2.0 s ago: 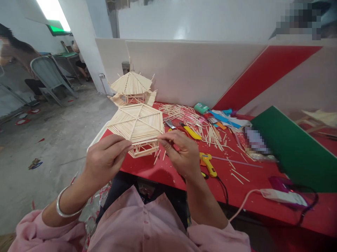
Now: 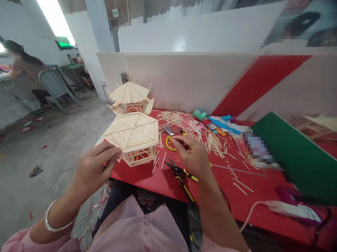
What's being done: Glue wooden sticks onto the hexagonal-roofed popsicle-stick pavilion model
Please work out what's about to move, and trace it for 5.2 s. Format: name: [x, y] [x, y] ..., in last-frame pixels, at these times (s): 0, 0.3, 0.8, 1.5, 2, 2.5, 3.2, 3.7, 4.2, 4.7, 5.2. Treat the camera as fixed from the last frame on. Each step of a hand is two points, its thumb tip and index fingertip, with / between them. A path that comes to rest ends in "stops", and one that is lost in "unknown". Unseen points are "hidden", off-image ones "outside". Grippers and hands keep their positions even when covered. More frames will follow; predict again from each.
thin wooden stick: [138, 148] [142, 148] [140, 148] [137, 148] [138, 148] [138, 149] [138, 150] [137, 149] [137, 150] [137, 150] [156, 171]
black and yellow wire cutters: [178, 173] [178, 173] [178, 173] [178, 173] [178, 173] [178, 173] [178, 173] [177, 174] [179, 181] [145, 195] [145, 208]
yellow hot glue gun: [210, 166] [210, 166] [210, 166] [210, 166] [210, 166] [210, 166] [203, 167] stops
left hand: [116, 154]/[123, 154] [117, 156]/[122, 156] [118, 157]/[122, 156] [118, 155]/[120, 157] [117, 154]/[120, 156] [119, 155]/[120, 155] [119, 154]/[121, 156] [118, 153]/[120, 156] [117, 154]/[121, 156] [117, 155]/[121, 157] [133, 175]/[139, 175]
right hand: [173, 141]/[170, 140] [165, 144]/[161, 141] [160, 144]/[155, 141] [158, 146]/[153, 143] [158, 146]/[153, 143] [202, 155]/[203, 158] [210, 171]/[212, 167] [183, 199]/[188, 173] [186, 198]/[186, 176] [155, 230]/[142, 197] [154, 229]/[142, 197]

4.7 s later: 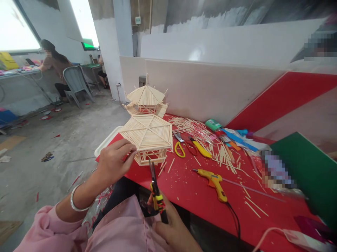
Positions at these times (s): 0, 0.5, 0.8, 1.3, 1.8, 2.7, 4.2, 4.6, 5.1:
thin wooden stick: [153, 148] [170, 171] [187, 183] [204, 185] [201, 179] [217, 171] [155, 177] [153, 170] [159, 165]
black and yellow wire cutters: [156, 193] [157, 202] [174, 216] [192, 217] [199, 212] [213, 197] [177, 175] stops
yellow-handled scissors: [181, 144] [181, 144] [181, 144] [181, 144] [181, 144] [181, 144] [181, 145] [181, 144] [192, 138]
left hand: [133, 151]/[135, 153] [147, 172]/[152, 173] [162, 181]/[168, 184] [182, 185]/[182, 191] [184, 181]/[180, 190] [190, 171]/[188, 173] [154, 176]/[160, 174] [151, 171]/[157, 170] [158, 169]/[160, 165]
right hand: [159, 230]/[149, 196] [159, 229]/[149, 196] [169, 238]/[161, 207] [183, 239]/[177, 203] [193, 236]/[186, 199] [210, 211]/[208, 190] [182, 147]/[184, 143] [182, 145]/[185, 143] [185, 139]/[191, 138]

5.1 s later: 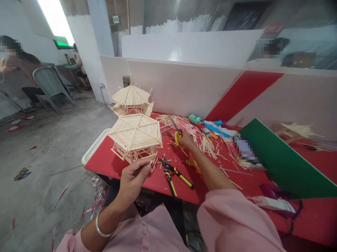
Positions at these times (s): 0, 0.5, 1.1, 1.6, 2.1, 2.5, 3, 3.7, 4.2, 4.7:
thin wooden stick: [151, 162] [161, 170] [154, 175] [140, 180] [142, 151] [143, 145] stops
yellow-handled scissors: [177, 132] [180, 184] [173, 189] [182, 144] [167, 142] stops
left hand: [150, 166]/[151, 162] [160, 170]/[163, 169] [156, 178]/[160, 184] [140, 179]/[143, 179] [126, 160]/[126, 157] [135, 151]/[135, 147] [135, 147]/[135, 146] stops
right hand: [172, 134]/[177, 132] [175, 195]/[171, 172] [169, 200]/[167, 179] [178, 146]/[181, 143] [171, 147]/[169, 139] [151, 142]/[152, 145] [151, 143]/[150, 143] [151, 143]/[150, 144] [153, 144]/[155, 142] [153, 143]/[155, 144]

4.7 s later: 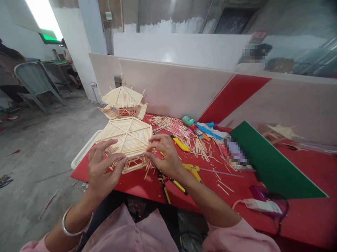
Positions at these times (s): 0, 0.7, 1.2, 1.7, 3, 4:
thin wooden stick: [136, 155] [134, 156] [134, 156] [134, 157] [158, 181] [146, 181]
left hand: [122, 157]/[124, 157] [122, 157]/[123, 156] [119, 158]/[122, 159] [119, 159]/[121, 158] [152, 183]/[161, 178] [144, 181]/[150, 180]
right hand: [145, 152]/[147, 153] [145, 152]/[146, 153] [145, 152]/[146, 152] [144, 153]/[146, 154] [164, 180]/[162, 182] [196, 181]/[196, 179]

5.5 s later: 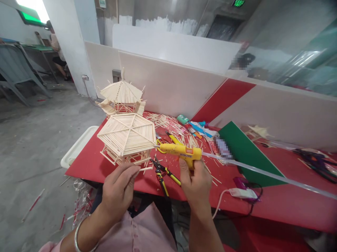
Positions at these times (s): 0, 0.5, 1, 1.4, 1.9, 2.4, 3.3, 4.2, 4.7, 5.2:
thin wooden stick: [143, 169] [138, 162] [137, 162] [137, 162] [137, 162] [131, 164] [128, 163] stops
yellow hot glue gun: [182, 151] [182, 152] [183, 152] [184, 153] [183, 150] [159, 146] [157, 146] [159, 157] [158, 158] [159, 153]
left hand: [134, 172]/[141, 169] [128, 167]/[134, 163] [128, 166]/[133, 163] [128, 166]/[133, 163] [127, 168]/[133, 163] [117, 169]/[122, 167] [114, 168]/[120, 164] stops
right hand: [181, 161]/[184, 164] [181, 161]/[185, 163] [181, 161]/[185, 163] [182, 162]/[186, 167] [183, 159]/[186, 165] [151, 154]/[163, 157] [150, 154]/[160, 156] [150, 161]/[160, 168] [152, 162]/[159, 170] [150, 158]/[160, 164]

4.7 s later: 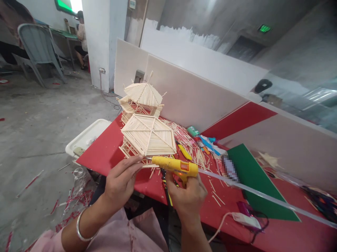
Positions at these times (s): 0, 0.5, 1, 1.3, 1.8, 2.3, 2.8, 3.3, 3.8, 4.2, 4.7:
thin wooden stick: [150, 166] [151, 167] [151, 167] [151, 166] [151, 166] [150, 167] [129, 159] [129, 161] [146, 154] [156, 150] [154, 152]
yellow hot glue gun: [176, 166] [178, 161] [178, 161] [178, 161] [178, 160] [177, 159] [177, 157] [182, 158] [196, 159] [198, 160] [193, 158]
left hand: [135, 169]/[144, 166] [135, 169]/[144, 166] [135, 168]/[143, 166] [135, 169]/[143, 167] [135, 169]/[144, 166] [132, 167]/[141, 166] [125, 162]/[129, 161] [127, 162]/[128, 164] [142, 157]/[148, 157] [152, 156]/[159, 156] [149, 155]/[156, 156]
right hand: [171, 169]/[178, 179] [170, 165]/[179, 173] [169, 164]/[179, 170] [169, 165]/[178, 170] [169, 165]/[178, 171] [171, 164]/[179, 171] [175, 165]/[179, 168] [182, 165]/[186, 169] [198, 167]/[200, 173] [200, 168]/[202, 175] [198, 165]/[199, 171]

